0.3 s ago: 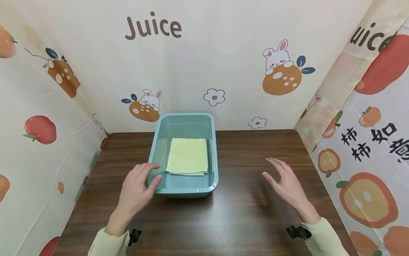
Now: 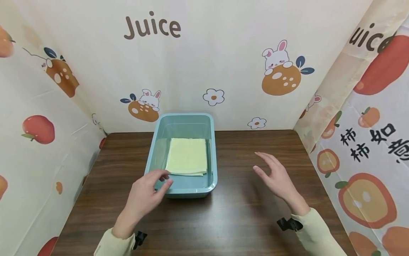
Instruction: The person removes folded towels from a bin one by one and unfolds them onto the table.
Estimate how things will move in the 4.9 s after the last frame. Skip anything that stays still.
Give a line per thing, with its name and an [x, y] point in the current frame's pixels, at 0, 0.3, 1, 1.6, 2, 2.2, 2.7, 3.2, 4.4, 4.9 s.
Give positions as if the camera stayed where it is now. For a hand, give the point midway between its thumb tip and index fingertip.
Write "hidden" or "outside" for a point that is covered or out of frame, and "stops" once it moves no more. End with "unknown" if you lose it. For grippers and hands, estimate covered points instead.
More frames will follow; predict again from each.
left hand: [170, 179] [178, 188] [178, 189] stops
right hand: [256, 161] [246, 153] [222, 141] [197, 129] [182, 124] [176, 122] [174, 125] [174, 131] [173, 131] [174, 137]

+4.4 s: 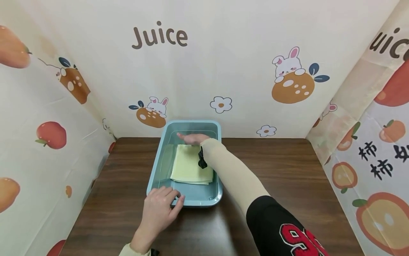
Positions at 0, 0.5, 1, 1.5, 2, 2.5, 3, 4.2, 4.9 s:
pale yellow towel: [192, 164] [194, 171] [193, 178] [193, 180] [192, 180] [191, 178] [190, 175] [190, 159] [204, 142]
right hand: [180, 137] [180, 144] [181, 152] [183, 162] [179, 159] [177, 160] [174, 158] [176, 138] [198, 116]

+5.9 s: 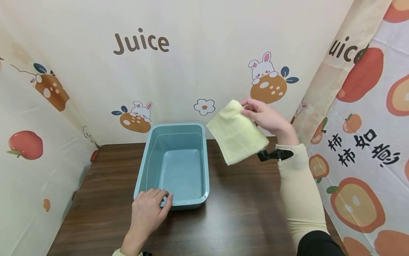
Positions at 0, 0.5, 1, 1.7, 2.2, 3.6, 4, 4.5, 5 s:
pale yellow towel: [237, 132] [235, 150] [230, 163] [236, 169] stops
left hand: [168, 199] [169, 199] [168, 199] [169, 197] [182, 183] [234, 170] [221, 174] [218, 174] [218, 174]
right hand: [240, 111] [237, 131] [234, 145] [253, 151] [266, 151] [264, 168] [241, 178] [229, 186] [237, 176]

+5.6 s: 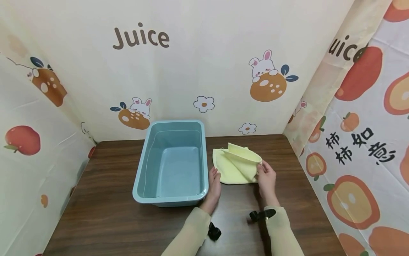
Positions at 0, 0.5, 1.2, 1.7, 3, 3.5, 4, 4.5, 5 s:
pale yellow towel: [238, 164] [247, 165] [253, 165] [254, 165] [253, 166] [254, 166] [254, 169] stops
left hand: [217, 171] [217, 171] [218, 171] [219, 171] [219, 171] [217, 167] [216, 167] [219, 166] [225, 166]
right hand: [260, 162] [280, 161] [293, 164] [294, 167] [290, 165] [292, 166] [294, 168] [294, 168] [284, 163]

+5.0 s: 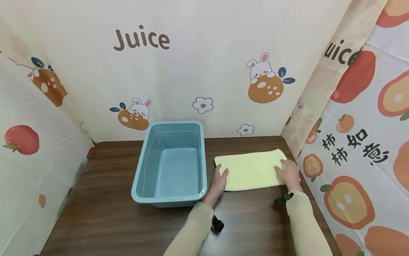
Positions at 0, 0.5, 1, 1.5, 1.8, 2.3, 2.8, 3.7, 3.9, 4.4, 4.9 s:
pale yellow towel: [251, 171] [252, 168] [251, 168] [252, 168] [254, 168] [257, 168] [258, 171] [258, 178] [257, 178] [256, 176] [256, 174]
left hand: [224, 167] [219, 160] [219, 160] [217, 160] [218, 160] [220, 163] [223, 171] [224, 195] [226, 191] [229, 186] [229, 185]
right hand: [282, 164] [285, 162] [286, 160] [287, 160] [290, 155] [298, 159] [305, 169] [307, 190] [302, 186] [284, 185] [291, 183]

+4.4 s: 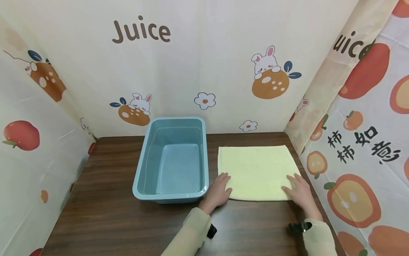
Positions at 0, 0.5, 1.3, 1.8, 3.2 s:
pale yellow towel: [259, 174] [259, 171] [260, 177] [261, 182] [257, 174]
left hand: [231, 184] [231, 182] [237, 200] [237, 199] unknown
right hand: [287, 183] [294, 181] [301, 199] [294, 197] [284, 185]

